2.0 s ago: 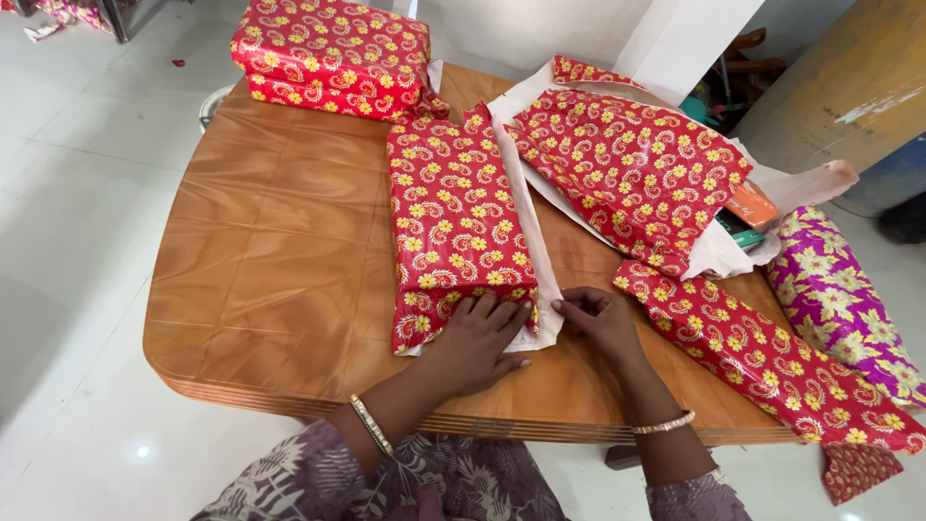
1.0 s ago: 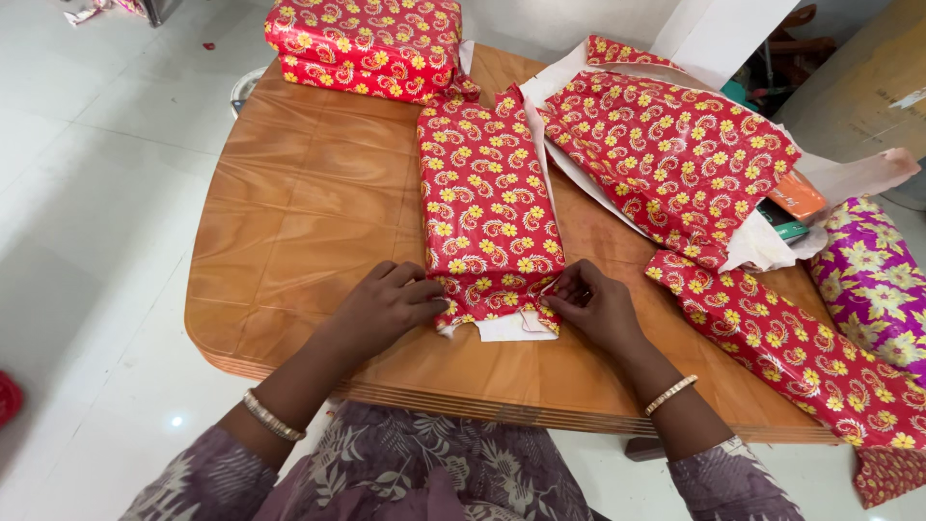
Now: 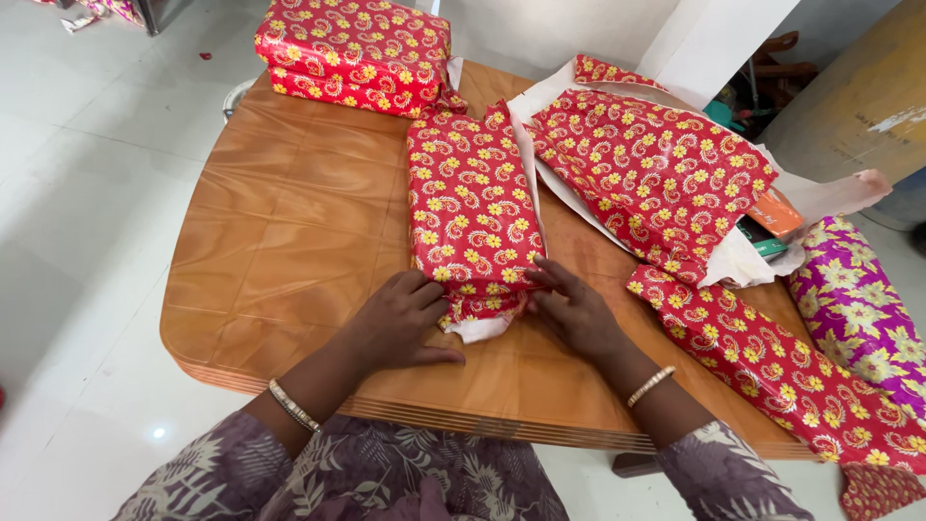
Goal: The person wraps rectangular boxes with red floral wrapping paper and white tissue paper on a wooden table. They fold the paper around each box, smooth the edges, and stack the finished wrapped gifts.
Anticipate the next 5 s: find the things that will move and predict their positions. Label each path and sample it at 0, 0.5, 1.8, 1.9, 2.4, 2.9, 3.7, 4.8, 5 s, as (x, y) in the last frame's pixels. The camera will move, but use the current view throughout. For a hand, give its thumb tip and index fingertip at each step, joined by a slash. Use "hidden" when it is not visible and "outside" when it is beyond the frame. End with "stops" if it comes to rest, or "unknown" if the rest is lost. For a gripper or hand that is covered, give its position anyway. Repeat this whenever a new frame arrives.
box wrapped in red floral paper: (473, 207) (474, 205) (465, 218) (462, 218) (458, 228) (468, 244) (473, 255) stops
left hand: (459, 353)/(441, 311) (476, 305)/(462, 259) (481, 277)/(476, 270) (481, 278)/(475, 270) (486, 277)/(473, 263) (428, 139)/(388, 134) (439, 148)/(441, 152) (439, 158)/(406, 135) (442, 158)/(403, 148)
right hand: (530, 304)/(530, 293) (545, 269)/(545, 269) (494, 157)/(531, 138) (490, 155)/(532, 134) (481, 160)/(518, 144) (488, 159)/(516, 146) (482, 152)/(499, 166) (481, 159)/(492, 155) (484, 157)/(496, 154)

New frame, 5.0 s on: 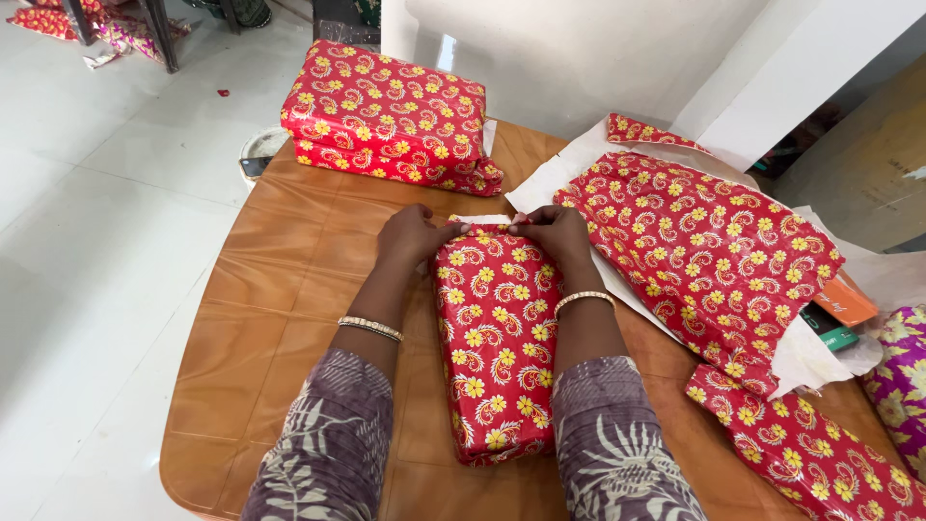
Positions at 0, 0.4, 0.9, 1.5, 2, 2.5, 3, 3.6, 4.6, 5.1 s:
box wrapped in red floral paper: (498, 339) (504, 338) (505, 345) (504, 346) (493, 348) (486, 424) (505, 390) (460, 392) (411, 217) (376, 88)
left hand: (466, 232)/(424, 216) (469, 227)/(450, 224) (482, 253)/(479, 245) (484, 268)/(486, 212) (505, 489)/(428, 408) (411, 476)/(345, 425) (384, 447)/(342, 379) (320, 451)/(293, 397) (331, 262)/(278, 195) (308, 107)/(281, 89)
right hand: (513, 232)/(525, 226) (516, 229)/(521, 224) (520, 250)/(522, 234) (498, 259)/(491, 238) (489, 269)/(488, 246) (530, 317)/(543, 293) (624, 324)/(665, 294) (567, 350)/(593, 330) (537, 249)/(550, 218) (467, 112)/(486, 104)

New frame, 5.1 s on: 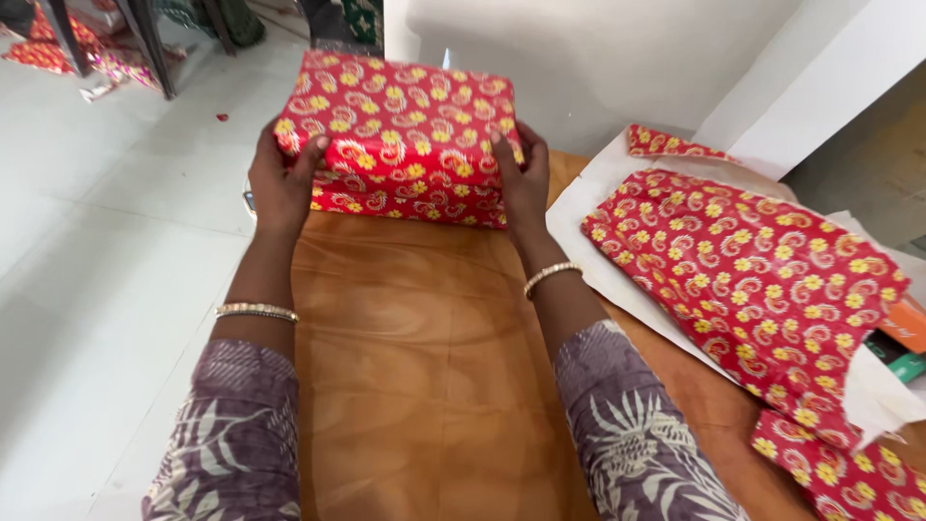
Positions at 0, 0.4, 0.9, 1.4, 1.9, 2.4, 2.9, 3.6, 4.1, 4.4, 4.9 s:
red floral wrapping sheet with white back: (745, 287) (745, 287) (734, 264) (736, 282) (658, 352) (597, 403) (588, 406) (632, 387) (630, 387) (633, 391) (622, 425)
orange sweets box: (904, 323) (904, 323) (904, 323) (904, 323) (904, 323) (904, 323) (904, 323) (904, 323) (859, 271) (858, 267) (765, 357)
left hand: (322, 138)/(292, 119) (330, 130)/(295, 109) (435, 239)/(391, 175) (568, 389)/(550, 316) (398, 300)/(421, 263) (401, 345)/(381, 282) (435, 397)/(431, 341) (482, 431)/(498, 345) (483, 431)/(495, 342) (479, 431)/(497, 348) (477, 440)/(498, 348)
right hand: (498, 136)/(516, 124) (502, 125)/(520, 114) (732, 205)/(803, 177) (844, 279)/(880, 265) outside outside (706, 337)/(763, 303) (815, 260)/(808, 245) (848, 289)/(859, 271) (839, 283)/(862, 267) (733, 427)/(755, 385)

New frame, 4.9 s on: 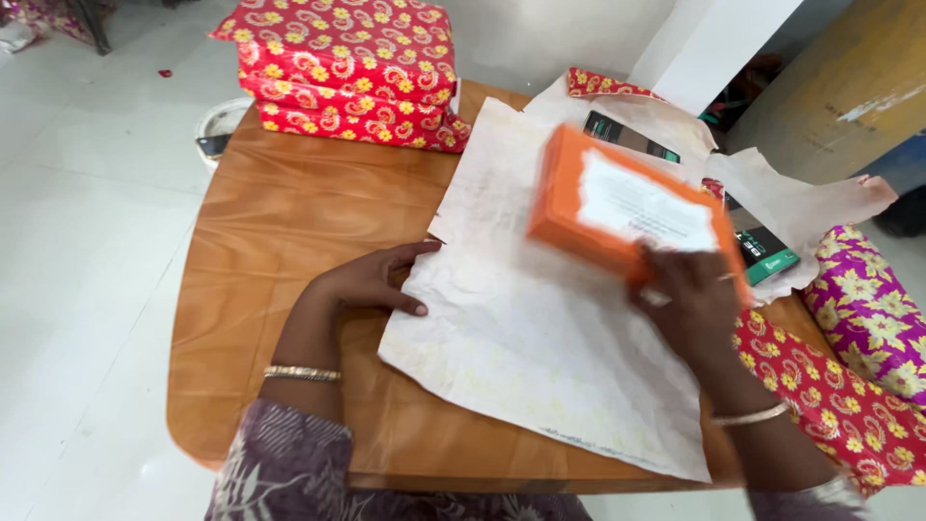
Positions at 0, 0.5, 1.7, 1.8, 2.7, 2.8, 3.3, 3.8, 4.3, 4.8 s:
red floral wrapping sheet with white back: (543, 297) (548, 308) (557, 322) (547, 313) (548, 255) (544, 254) (530, 247) (527, 252) (514, 246) (512, 245)
orange sweets box: (639, 214) (548, 294) (580, 343) (578, 341) (555, 309) stops
left hand: (422, 314)/(441, 246) (411, 358)/(424, 287) outside/(468, 405) (444, 517)/(457, 417) (435, 369)/(437, 357) (432, 354)/(427, 342) (274, 135)/(275, 158) (554, 439)/(565, 381) (557, 425)/(561, 381) (552, 417)/(561, 380)
right hand: (630, 292)/(643, 251) (550, 343)/(546, 307) (567, 406)/(561, 374) (566, 408)/(558, 375) (684, 380)/(667, 365) (675, 367)/(664, 354) (649, 359)/(646, 347) (638, 348)/(636, 344) (598, 223)/(618, 201) (601, 188)/(608, 179)

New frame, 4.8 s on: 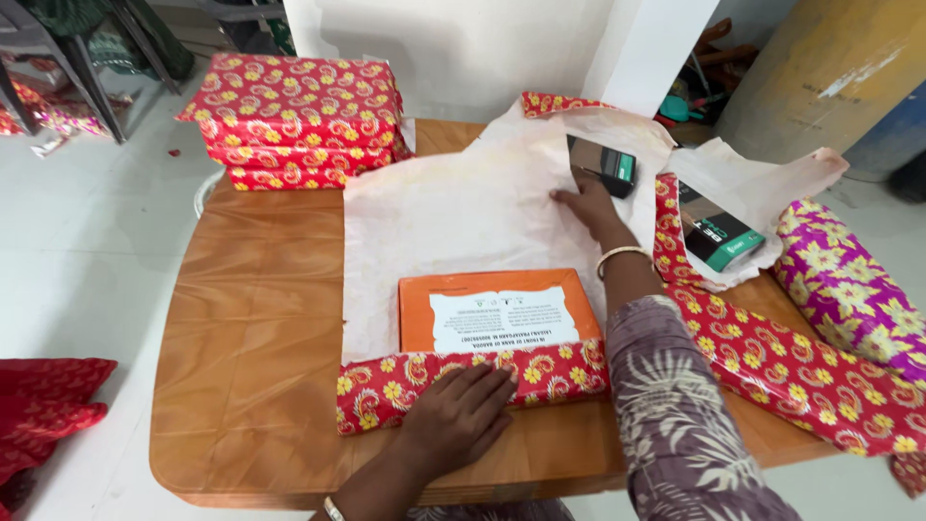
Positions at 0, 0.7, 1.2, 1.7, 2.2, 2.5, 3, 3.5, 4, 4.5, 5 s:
red floral wrapping sheet with white back: (466, 260) (495, 323) (516, 333) (501, 334) (515, 332) (505, 331) (515, 342) (488, 331) (506, 336) (490, 289) (508, 337)
left hand: (508, 418)/(510, 380) (495, 392)/(503, 371) (483, 382)/(497, 357) (467, 374)/(484, 348) (470, 372)/(447, 317) (465, 367)/(469, 354) (466, 382)/(479, 374) (470, 393)/(492, 362) (465, 388)/(500, 357) (481, 381)/(483, 374) (496, 428)/(487, 343)
right hand: (552, 195)/(560, 185) (652, 354)/(631, 353) (680, 364)/(671, 353) (650, 414)/(635, 392) (669, 419)/(646, 399) (659, 414)/(639, 395) (684, 430)/(650, 414) (571, 400)/(575, 357) (527, 461)/(557, 391) (632, 401)/(661, 362) (590, 351)/(584, 343)

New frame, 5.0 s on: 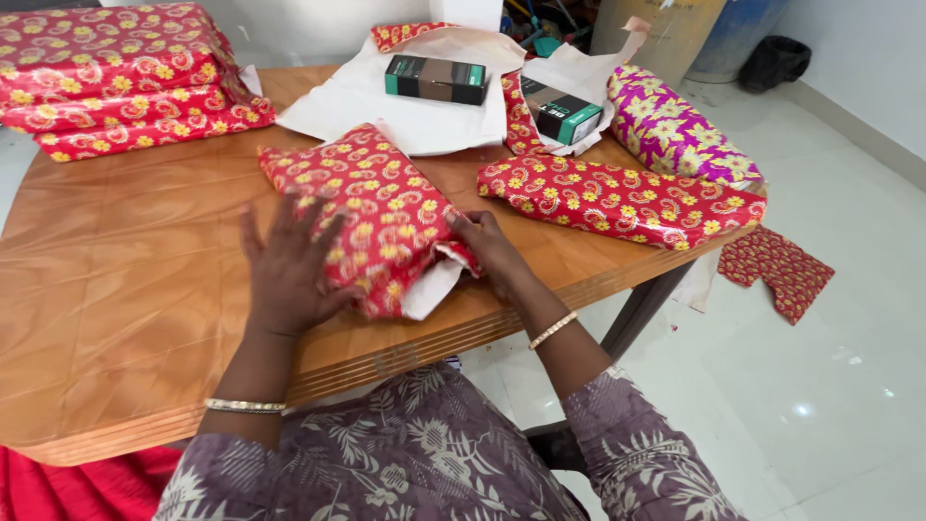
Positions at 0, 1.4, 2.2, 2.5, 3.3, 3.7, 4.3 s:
red floral wrapping sheet with white back: (369, 214) (380, 205) (386, 202) (386, 199) (370, 199) (381, 202) (388, 199)
left hand: (369, 287)/(338, 211) (366, 310)/(323, 256) (365, 295)/(326, 233) (366, 326)/(384, 266) (443, 314)/(453, 273) (328, 322)/(356, 286) (355, 287)/(369, 272)
right hand: (451, 214)/(456, 219) (473, 259)/(468, 242) (464, 265)/(461, 228) (471, 267)/(476, 237) (480, 283)/(460, 254) (489, 280)/(463, 274) (473, 263)/(467, 262)

